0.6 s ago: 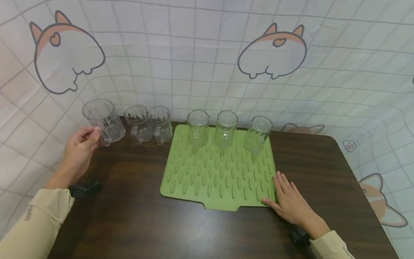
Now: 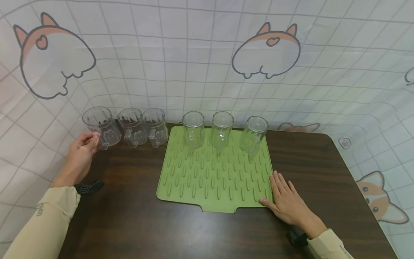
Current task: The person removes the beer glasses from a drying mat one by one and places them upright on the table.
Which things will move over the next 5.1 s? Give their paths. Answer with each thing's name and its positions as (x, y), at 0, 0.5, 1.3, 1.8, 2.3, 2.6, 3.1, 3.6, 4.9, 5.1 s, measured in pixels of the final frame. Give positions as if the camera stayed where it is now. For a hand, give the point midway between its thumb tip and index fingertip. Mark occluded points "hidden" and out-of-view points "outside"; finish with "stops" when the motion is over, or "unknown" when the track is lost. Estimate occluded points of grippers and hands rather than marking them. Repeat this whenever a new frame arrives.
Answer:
left hand: (104, 135) (109, 133) (106, 131) (100, 128) (107, 118) (117, 114) (144, 113) (177, 118) (229, 139) (233, 140)

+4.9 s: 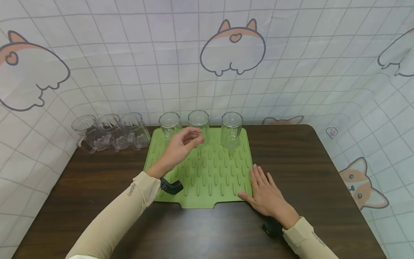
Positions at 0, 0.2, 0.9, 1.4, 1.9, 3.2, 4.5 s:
clear glass beer mug: (231, 131) (231, 131) (231, 131) (231, 131) (231, 131) (230, 132) (230, 142)
left hand: (202, 136) (207, 137) (219, 145) (225, 146) (229, 144) (231, 146) (225, 157)

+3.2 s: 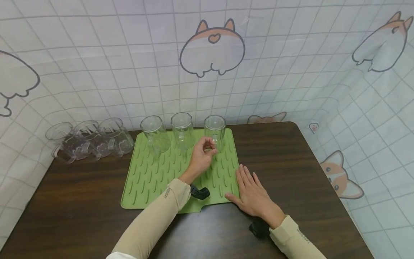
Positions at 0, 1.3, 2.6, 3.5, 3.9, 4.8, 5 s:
clear glass beer mug: (215, 133) (213, 144) (202, 158) (200, 159) (200, 159) (195, 161) (196, 160)
left hand: (216, 147) (210, 160) (191, 177) (190, 179) (194, 179) stops

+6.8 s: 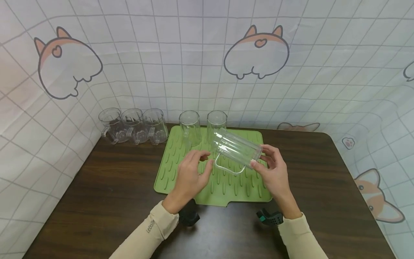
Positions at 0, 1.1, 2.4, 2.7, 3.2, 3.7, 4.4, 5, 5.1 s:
clear glass beer mug: (237, 149) (231, 149) (224, 151) (225, 151) (224, 150) (219, 148) (208, 141) (193, 141) (189, 142)
left hand: (210, 157) (207, 157) (204, 161) (204, 161) (203, 159) (199, 156) (188, 150) (174, 152) (172, 150)
right hand: (253, 153) (247, 155) (241, 158) (241, 158) (241, 156) (246, 151) (258, 150) (256, 164) (256, 167)

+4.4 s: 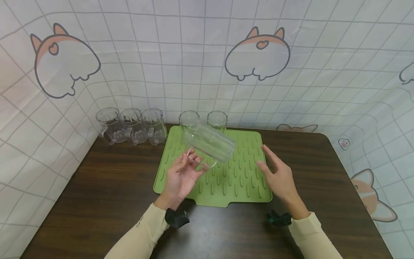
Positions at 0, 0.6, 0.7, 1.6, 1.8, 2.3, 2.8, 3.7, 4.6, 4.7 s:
clear glass beer mug: (210, 142) (194, 143) (189, 143) (160, 142) (152, 144) (135, 148) (127, 150) (107, 148) (103, 148) (103, 149)
left hand: (189, 152) (174, 154) (173, 152) (152, 152) (146, 154) (130, 158) (121, 161) (104, 156) (100, 157) (99, 157)
right hand: (258, 152) (256, 165) (256, 169) (253, 180) (252, 181) unknown

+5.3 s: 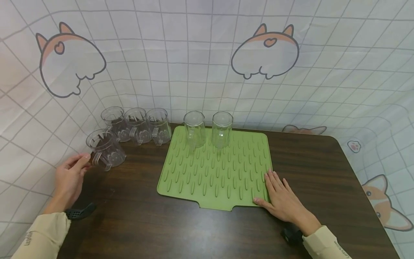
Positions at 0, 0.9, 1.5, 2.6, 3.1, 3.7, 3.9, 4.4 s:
left hand: (94, 154) (106, 141) (143, 134) (191, 132) (204, 135) (211, 140) (213, 141) (217, 143)

